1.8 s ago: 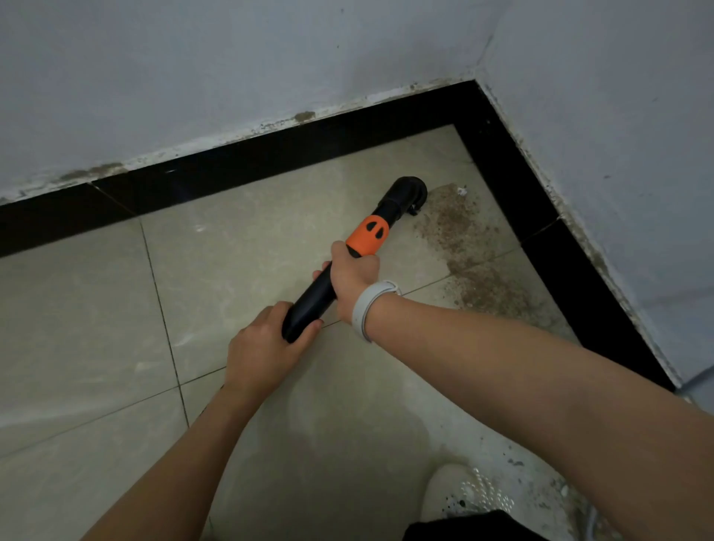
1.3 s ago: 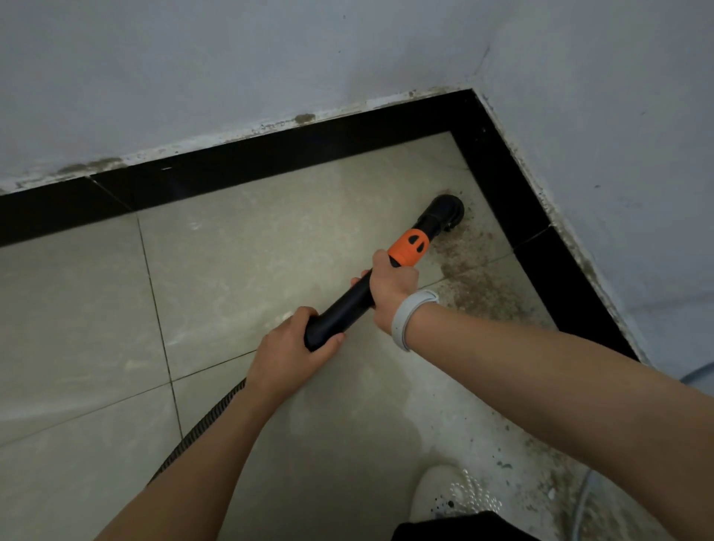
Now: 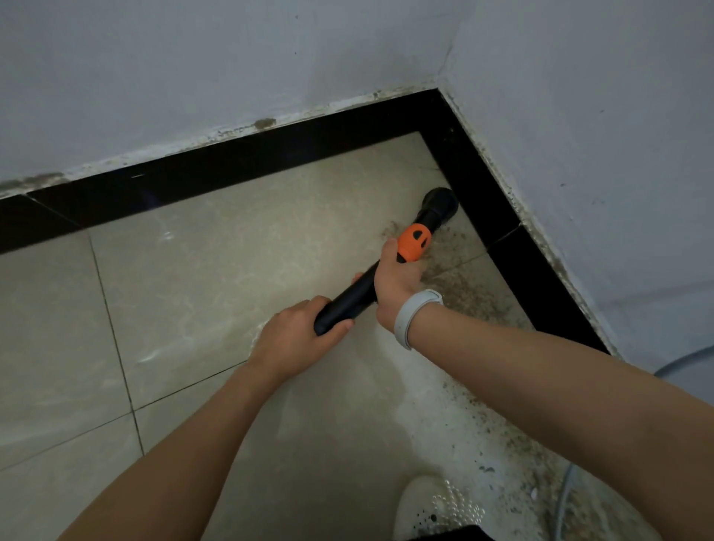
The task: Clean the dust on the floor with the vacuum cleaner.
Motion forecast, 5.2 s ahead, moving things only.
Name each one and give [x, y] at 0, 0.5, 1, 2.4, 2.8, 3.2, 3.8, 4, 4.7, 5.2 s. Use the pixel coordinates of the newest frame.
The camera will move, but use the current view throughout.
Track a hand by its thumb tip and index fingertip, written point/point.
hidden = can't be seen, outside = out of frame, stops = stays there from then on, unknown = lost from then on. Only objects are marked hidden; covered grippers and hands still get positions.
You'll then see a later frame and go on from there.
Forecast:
black vacuum hose wand with orange collar and round brush nozzle: [413, 242] [397, 172] [414, 229] [436, 264] [410, 283] [372, 298] [366, 291] [391, 279] [322, 290] [355, 264]
left hand: [347, 315]/[332, 307] [335, 239]/[318, 233] [336, 292]/[327, 283] [343, 313]/[323, 292] [317, 332]/[295, 323] [289, 343]/[259, 344] [294, 344]/[264, 348] [325, 326]/[290, 330] [242, 346]/[219, 351] [288, 321]/[257, 330]
right hand: [388, 239]/[393, 255] [365, 177]/[366, 189] [384, 226]/[384, 239] [400, 247]/[393, 261] [375, 267]/[375, 281] [342, 286]/[339, 302] [343, 280]/[341, 297] [369, 269]/[365, 284] [294, 282]/[298, 295] [331, 256]/[334, 271]

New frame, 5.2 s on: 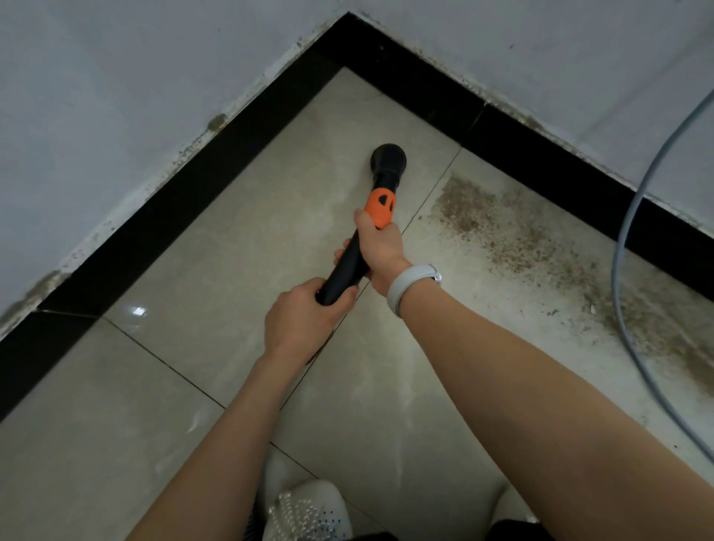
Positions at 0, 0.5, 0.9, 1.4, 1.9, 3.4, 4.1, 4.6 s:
black vacuum hose wand with orange collar and round brush nozzle: [379, 207] [380, 269] [396, 266] [353, 299] [354, 311] [298, 346] [345, 345] [322, 342]
left hand: [353, 285]/[330, 309] [338, 352]/[316, 363] [354, 347]/[334, 364] [305, 385]/[280, 401] [304, 399]/[275, 415] [263, 425]/[234, 451] [297, 418]/[263, 436] [281, 425]/[252, 440]
right hand: [351, 213]/[358, 226] [350, 273]/[362, 286] [366, 271]/[377, 284] [320, 302]/[330, 311] [321, 312]/[328, 322] [269, 351]/[273, 359] [314, 343]/[315, 353] [296, 338]/[296, 353]

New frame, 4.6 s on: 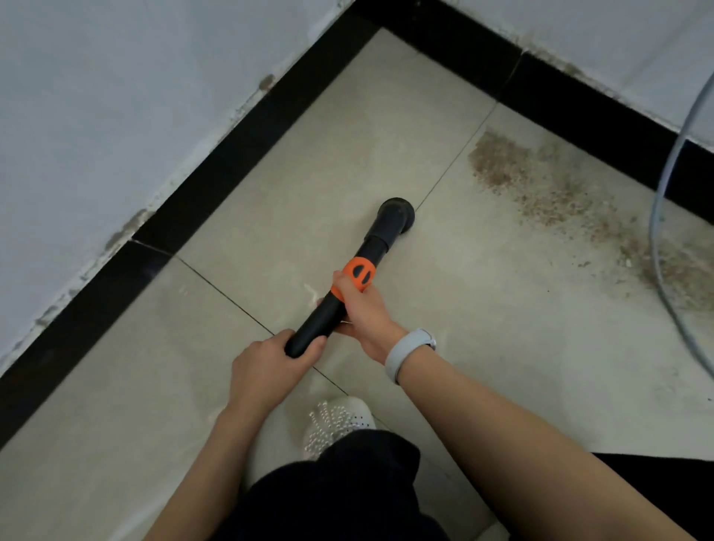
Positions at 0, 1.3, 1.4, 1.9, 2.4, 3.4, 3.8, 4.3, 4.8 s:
black vacuum hose wand with orange collar and round brush nozzle: [356, 276] [471, 283] [474, 277] [440, 198] [465, 143] [473, 194] [493, 154] [466, 146] [420, 199]
left hand: [320, 339]/[296, 355] [416, 324]/[383, 327] [420, 318]/[388, 321] [401, 248]/[380, 275] [433, 187]/[409, 219] [434, 237]/[411, 260] [470, 198]/[441, 231] [441, 189]/[411, 217] [386, 246]/[362, 271]
right hand: [333, 272]/[333, 284] [447, 276]/[446, 284] [449, 268]/[447, 276] [413, 197]/[416, 209] [437, 142]/[437, 157] [446, 190]/[446, 202] [462, 150]/[458, 169] [438, 145]/[436, 157] [394, 197]/[391, 209]

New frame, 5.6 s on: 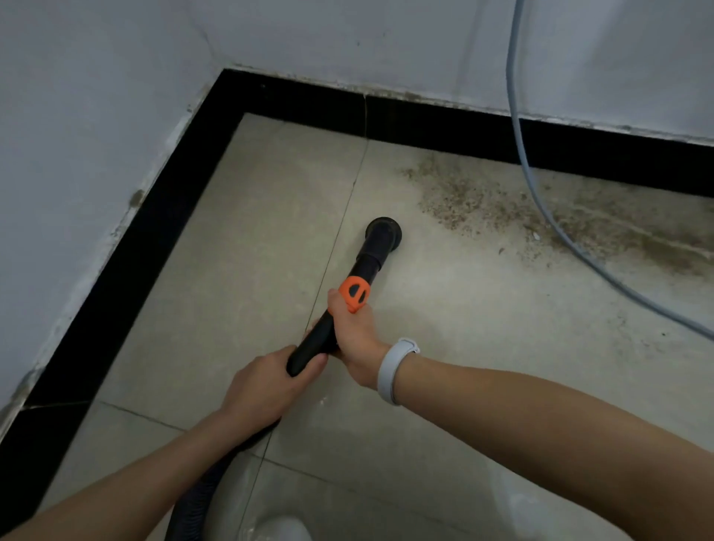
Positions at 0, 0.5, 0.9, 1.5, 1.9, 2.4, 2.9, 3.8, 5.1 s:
black vacuum hose wand with orange collar and round brush nozzle: [354, 293] [349, 242] [321, 205] [325, 240] [378, 256] [372, 214] [403, 186] [388, 195] [413, 239]
left hand: [323, 349]/[304, 374] [332, 300]/[317, 329] [306, 251]/[304, 290] [302, 290]/[297, 329] [349, 306]/[337, 340] [350, 275]/[334, 299] [373, 276]/[360, 275] [371, 292]/[362, 297] [368, 332]/[348, 335]
right hand: [326, 294]/[326, 308] [323, 248]/[327, 263] [295, 209]/[305, 229] [298, 240]/[318, 256] [353, 254]/[364, 271] [347, 219]/[351, 232] [386, 191]/[384, 208] [358, 229]/[367, 241] [386, 243]/[381, 266]

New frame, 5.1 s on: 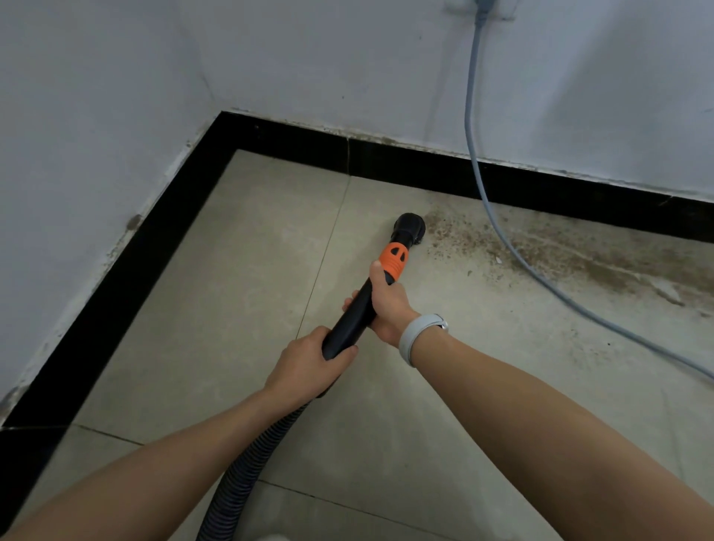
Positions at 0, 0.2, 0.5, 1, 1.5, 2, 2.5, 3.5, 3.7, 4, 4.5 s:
black vacuum hose wand with orange collar and round brush nozzle: [393, 260] [393, 258] [398, 258] [447, 318] [451, 316] [408, 354] [350, 407] [428, 484] [423, 420] [355, 454] [264, 496]
left hand: [353, 344]/[335, 349] [353, 342]/[337, 345] [355, 347]/[340, 348] [396, 396]/[371, 399] [404, 375]/[375, 376] [408, 370]/[391, 357] [352, 425]/[344, 403] [426, 499]/[424, 459] [423, 437]/[419, 406] [350, 473]/[353, 438] [264, 521]/[265, 475]
right hand: [369, 264]/[365, 284] [370, 255]/[369, 273] [373, 262]/[374, 269] [420, 313]/[416, 329] [455, 282]/[445, 294] [428, 334]/[426, 349] [479, 446]/[486, 401] [575, 435]/[568, 421] [574, 439]/[566, 424] [517, 427]/[515, 407] [429, 426]/[419, 384]

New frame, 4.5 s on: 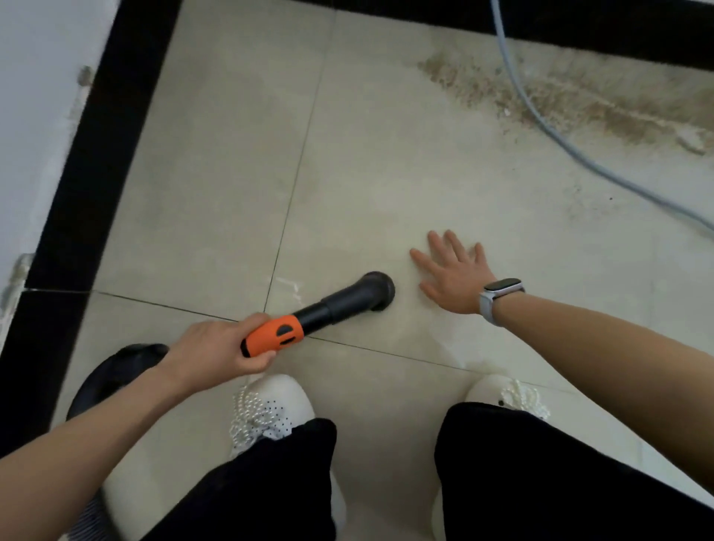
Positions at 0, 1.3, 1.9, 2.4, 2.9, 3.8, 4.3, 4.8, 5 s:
black vacuum hose wand with orange collar and round brush nozzle: [273, 336] [386, 90] [394, 73] [400, 53] [449, 63] [472, 69] [438, 89] [393, 96] [429, 112]
left hand: [275, 352]/[272, 321] [341, 174]/[319, 178] [359, 187]/[340, 186] [374, 164]/[360, 170] [411, 172]/[395, 175] [419, 171]/[401, 176] [390, 193]/[372, 198] [356, 208]/[343, 213] [380, 221]/[365, 223]
right hand: [421, 281]/[413, 246] [370, 72]/[374, 88] [358, 108]/[367, 114] [367, 86]/[376, 95] [412, 95]/[418, 104] [440, 78]/[435, 106] [415, 100]/[408, 129] [366, 113]/[371, 136] [398, 129]/[400, 150]

